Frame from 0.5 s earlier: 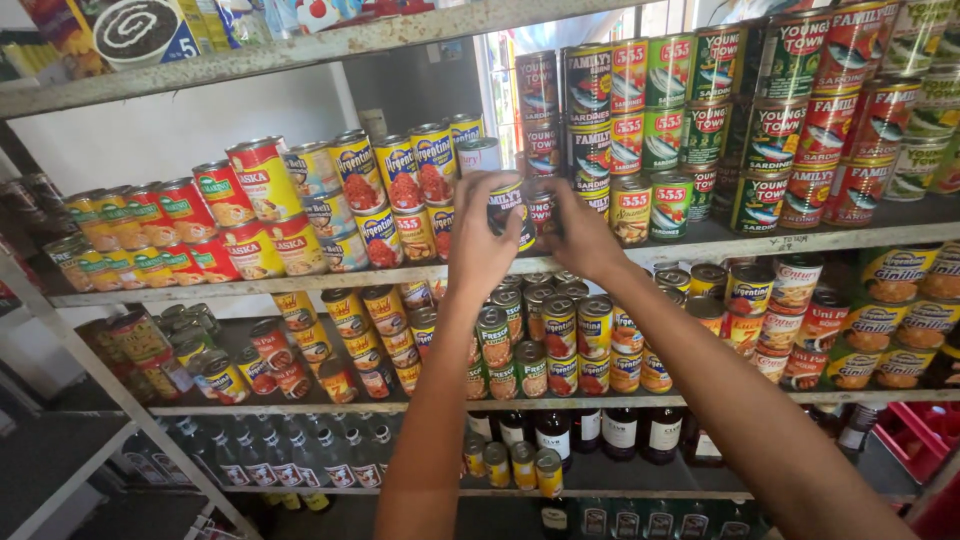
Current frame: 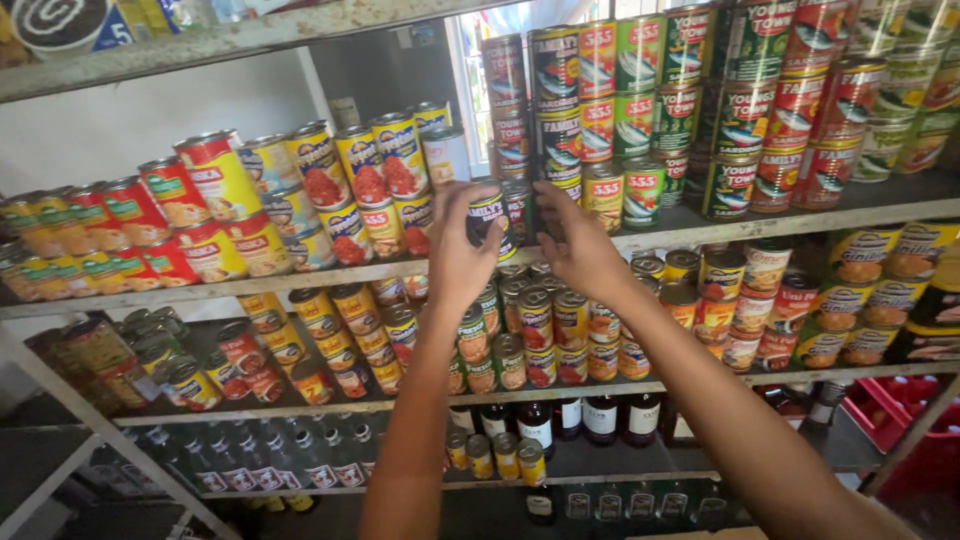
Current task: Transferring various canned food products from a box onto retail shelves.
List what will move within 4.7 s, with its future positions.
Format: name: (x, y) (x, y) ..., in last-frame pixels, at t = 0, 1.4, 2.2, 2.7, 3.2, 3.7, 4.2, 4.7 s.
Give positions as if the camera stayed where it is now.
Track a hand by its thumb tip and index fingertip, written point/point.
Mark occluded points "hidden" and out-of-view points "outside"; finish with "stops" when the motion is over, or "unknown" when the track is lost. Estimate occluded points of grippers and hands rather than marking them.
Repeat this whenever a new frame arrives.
dark Family's sardines can: (487, 224) hidden hidden hidden hidden (689, 190) stops
red Young's Town sardines can: hidden hidden outside outside (707, 488) (567, 227) (494, 142) (494, 155)
left hand: (500, 221)/(489, 192) (755, 364)/(759, 340) outside outside (720, 512)/(682, 483) (560, 291)/(513, 238) (520, 218)/(467, 176) (519, 234)/(470, 187)
right hand: (540, 240)/(537, 182) (771, 367)/(768, 345) outside outside (695, 515)/(707, 487) (557, 261)/(593, 187) (482, 163)/(490, 104) (491, 182)/(495, 118)

